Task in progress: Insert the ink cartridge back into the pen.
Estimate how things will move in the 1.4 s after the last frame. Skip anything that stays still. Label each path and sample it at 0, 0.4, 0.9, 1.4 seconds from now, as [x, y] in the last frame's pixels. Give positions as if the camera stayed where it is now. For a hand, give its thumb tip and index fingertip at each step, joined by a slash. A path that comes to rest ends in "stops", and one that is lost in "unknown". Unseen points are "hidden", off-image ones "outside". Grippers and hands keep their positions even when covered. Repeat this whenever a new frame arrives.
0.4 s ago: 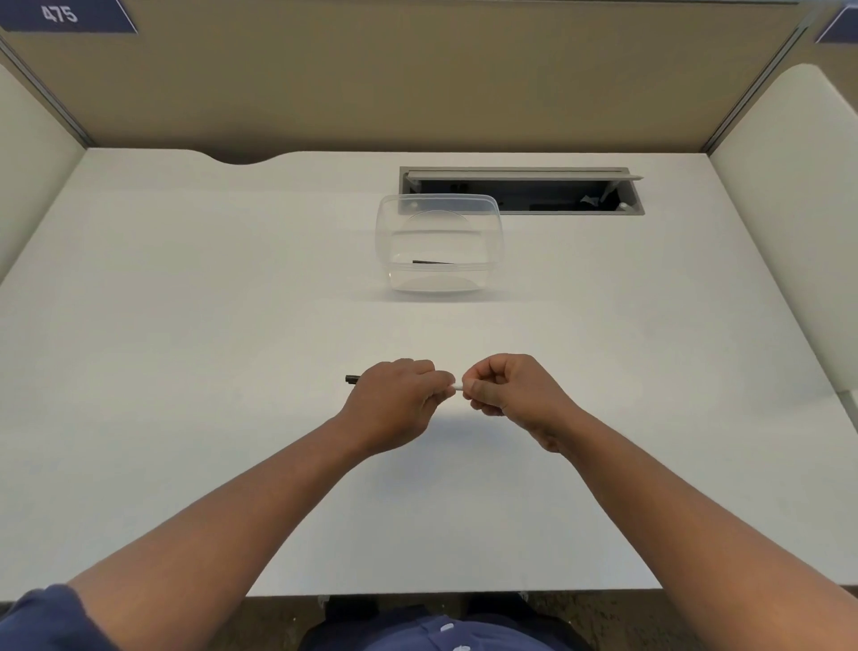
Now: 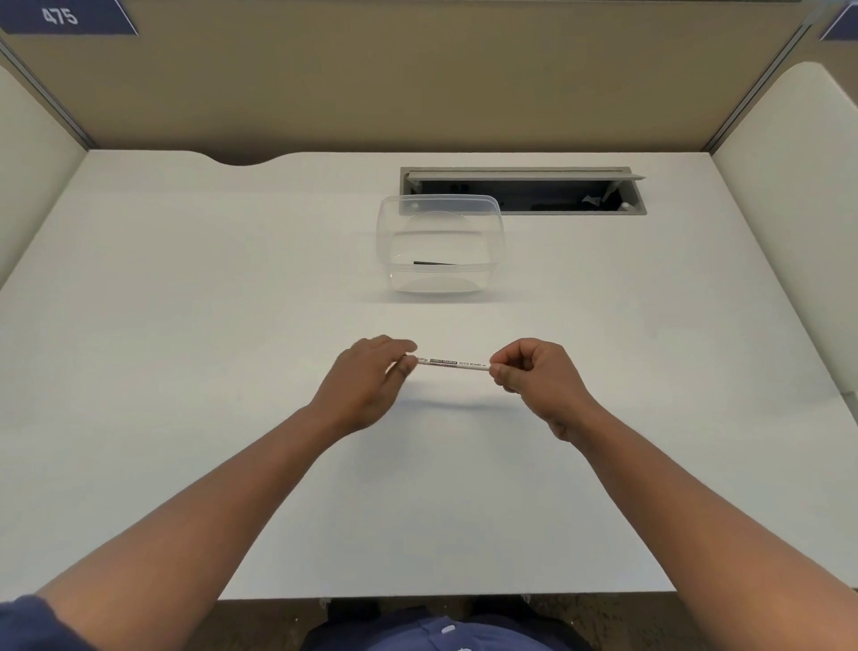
left hand: [407, 355]/[411, 352] [389, 360]/[399, 358] stops
right hand: [497, 372]/[496, 369] [493, 365]/[491, 358] [488, 362]/[478, 358] [487, 362]/[476, 363]

